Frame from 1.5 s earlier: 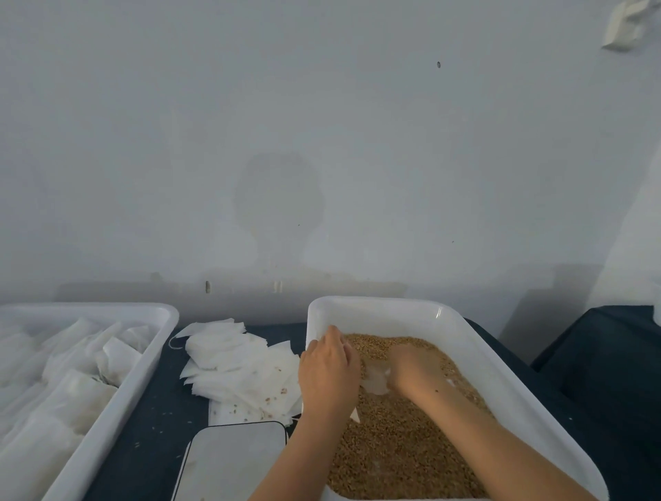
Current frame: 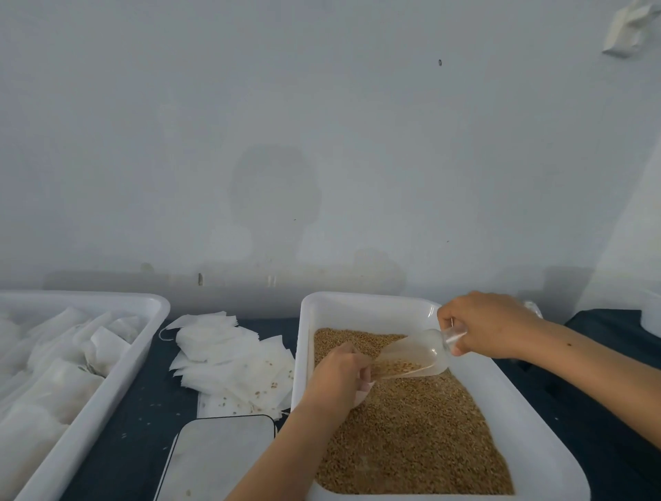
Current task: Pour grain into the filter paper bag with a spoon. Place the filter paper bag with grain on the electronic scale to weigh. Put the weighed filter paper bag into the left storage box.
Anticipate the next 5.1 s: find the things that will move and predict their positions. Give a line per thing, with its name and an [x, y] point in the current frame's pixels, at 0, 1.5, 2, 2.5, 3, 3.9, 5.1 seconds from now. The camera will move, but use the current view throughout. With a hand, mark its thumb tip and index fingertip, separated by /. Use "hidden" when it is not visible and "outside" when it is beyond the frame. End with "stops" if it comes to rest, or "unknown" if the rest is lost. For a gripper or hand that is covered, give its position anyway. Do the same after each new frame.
clear plastic scoop: [421, 352] [410, 406] stops
white filter paper bag: [362, 390] [287, 350] [225, 434] [230, 436] [230, 436] [234, 433] [5, 396]
left hand: [364, 377]/[367, 378] [289, 317]/[275, 303] [235, 409]/[192, 432] [162, 408]/[162, 406] [145, 421]/[148, 414] [227, 408]/[213, 389] outside
right hand: [446, 348]/[442, 333] [286, 332]/[281, 332] [243, 398]/[245, 404] [262, 410]/[261, 390] [268, 416]/[265, 396] [249, 397]/[247, 400] [25, 345]/[29, 356]

